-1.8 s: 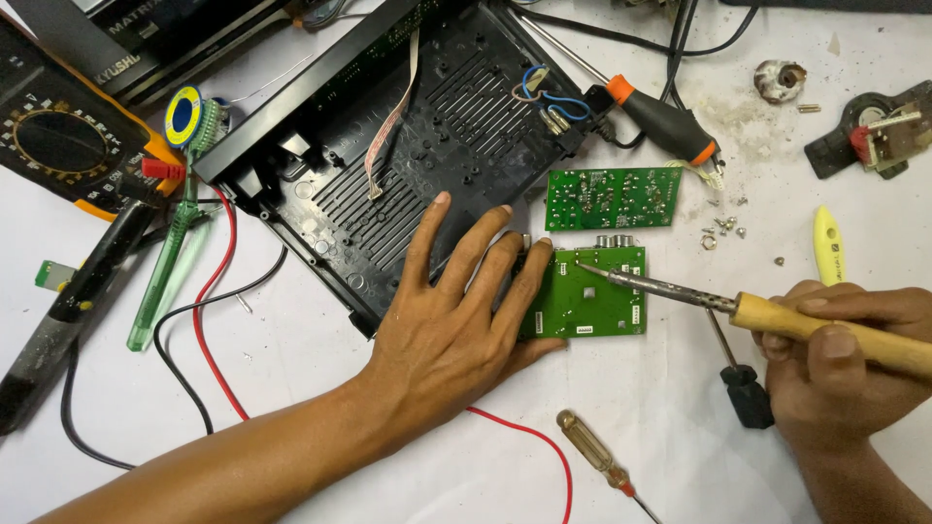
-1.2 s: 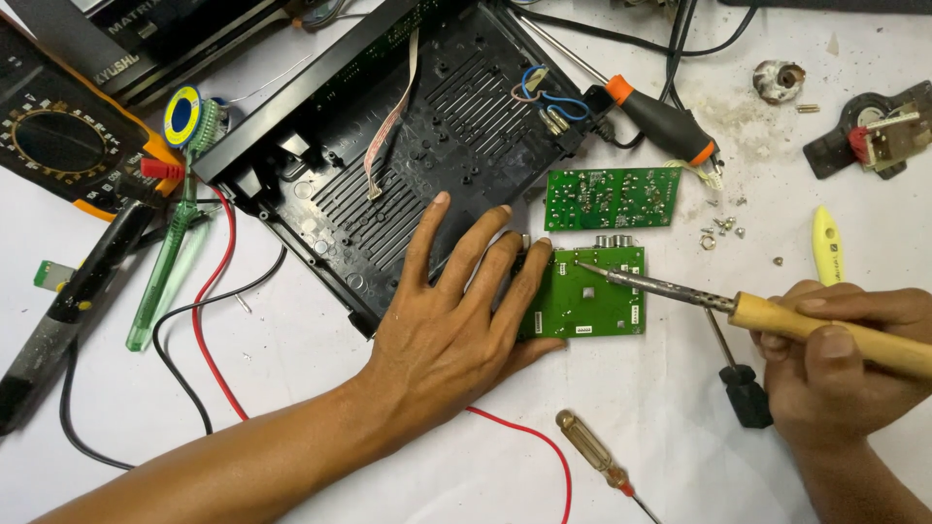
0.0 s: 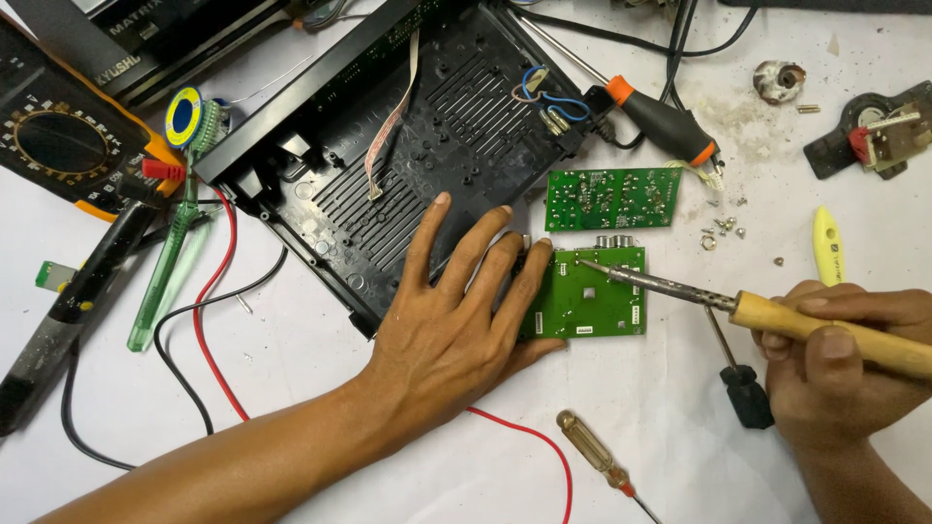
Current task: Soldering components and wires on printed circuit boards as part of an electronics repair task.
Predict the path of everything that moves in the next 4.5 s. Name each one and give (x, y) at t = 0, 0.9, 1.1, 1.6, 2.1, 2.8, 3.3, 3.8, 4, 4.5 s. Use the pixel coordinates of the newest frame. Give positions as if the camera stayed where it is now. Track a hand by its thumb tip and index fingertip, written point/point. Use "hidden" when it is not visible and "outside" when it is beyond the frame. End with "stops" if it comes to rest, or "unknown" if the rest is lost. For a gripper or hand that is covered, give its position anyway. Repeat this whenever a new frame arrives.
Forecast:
soldering iron with wooden handle: (756, 310) (755, 311) (756, 313) (773, 311) (833, 300) (843, 292) (854, 282) (864, 273) (868, 269) (835, 287)
right hand: (826, 319)/(816, 313) (829, 320)/(819, 321) (826, 318)/(815, 316) (842, 329)/(843, 324) outside/(903, 309) outside/(912, 297) unknown

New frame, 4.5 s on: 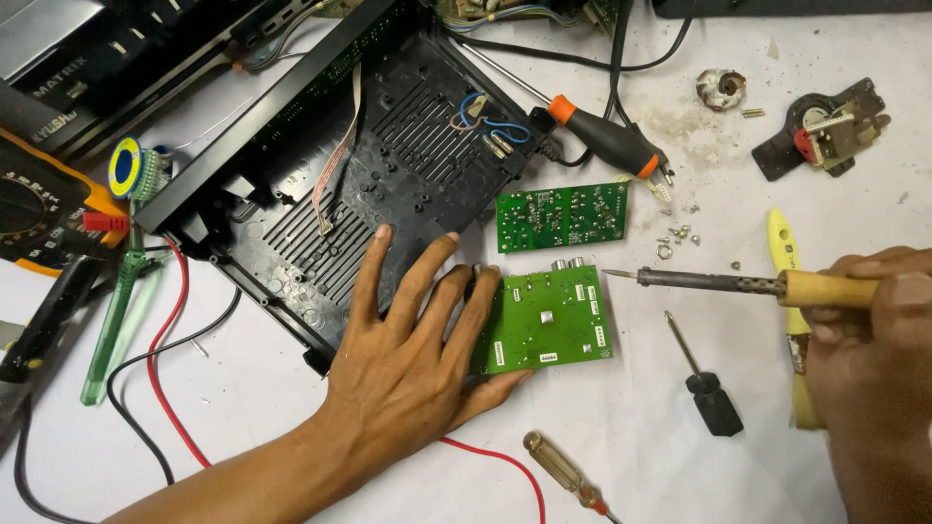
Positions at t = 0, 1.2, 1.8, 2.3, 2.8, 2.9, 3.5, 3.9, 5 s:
soldering iron with wooden handle: (795, 288) (774, 293) (774, 297) (775, 300) (774, 305) (797, 288) (873, 243) outside (896, 142)
right hand: (881, 283)/(862, 278) (860, 279)/(833, 289) (861, 292)/(842, 299) (865, 300)/(840, 303) (869, 305)/(842, 305) (854, 284)/(865, 305) outside outside (924, 128)/outside

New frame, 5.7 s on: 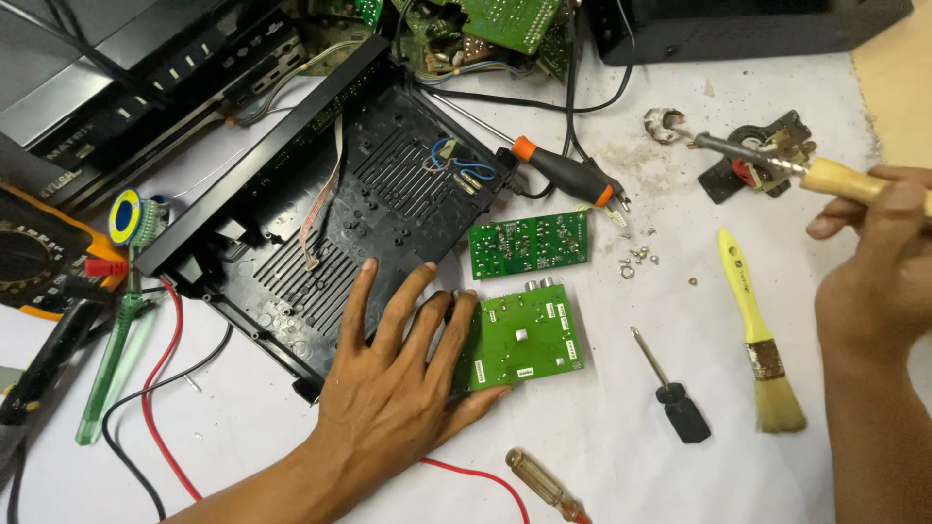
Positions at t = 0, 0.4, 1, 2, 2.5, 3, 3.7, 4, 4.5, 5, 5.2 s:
soldering iron with wooden handle: (820, 176) (751, 283) (730, 304) (725, 307) (726, 311) (726, 312) (730, 311) (740, 315) (737, 314) stops
right hand: (909, 187)/(870, 178) (815, 281)/(792, 279) (800, 292)/(770, 294) (798, 295)/(781, 301) (797, 301)/(775, 307) (802, 302)/(782, 305) (806, 308)/(785, 311) (802, 307)/(792, 318) (810, 310)/(787, 315) stops

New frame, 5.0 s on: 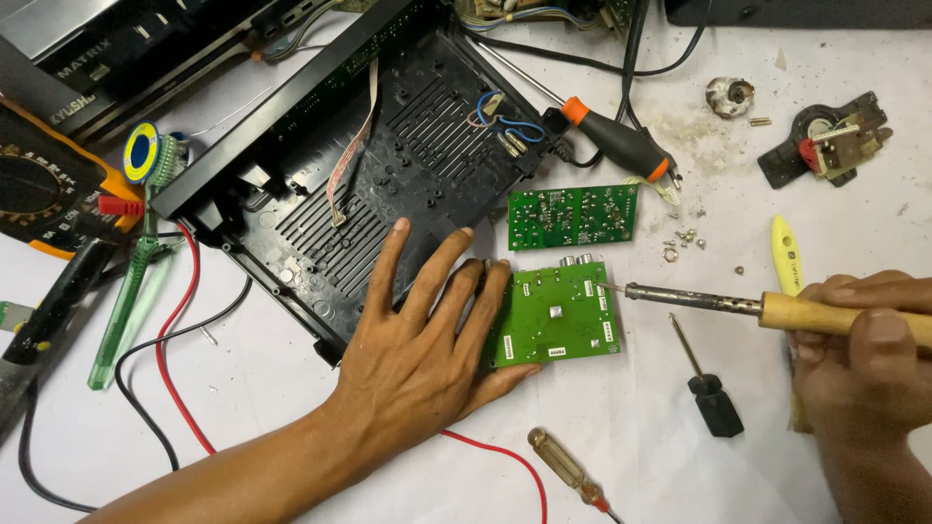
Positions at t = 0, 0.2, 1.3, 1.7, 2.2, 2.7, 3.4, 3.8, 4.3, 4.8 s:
soldering iron with wooden handle: (776, 310) (776, 310) (780, 312) (780, 312) (792, 313) (780, 312) (777, 311) (800, 305) (787, 305) (779, 310)
right hand: (871, 311)/(841, 313) (869, 310)/(839, 315) (867, 316)/(843, 317) (870, 314)/(844, 315) (845, 314)/(857, 318) (861, 317)/(842, 320) (867, 314)/(838, 313) (874, 318)/(868, 293) (831, 299)/(847, 326) (860, 319)/(841, 317)

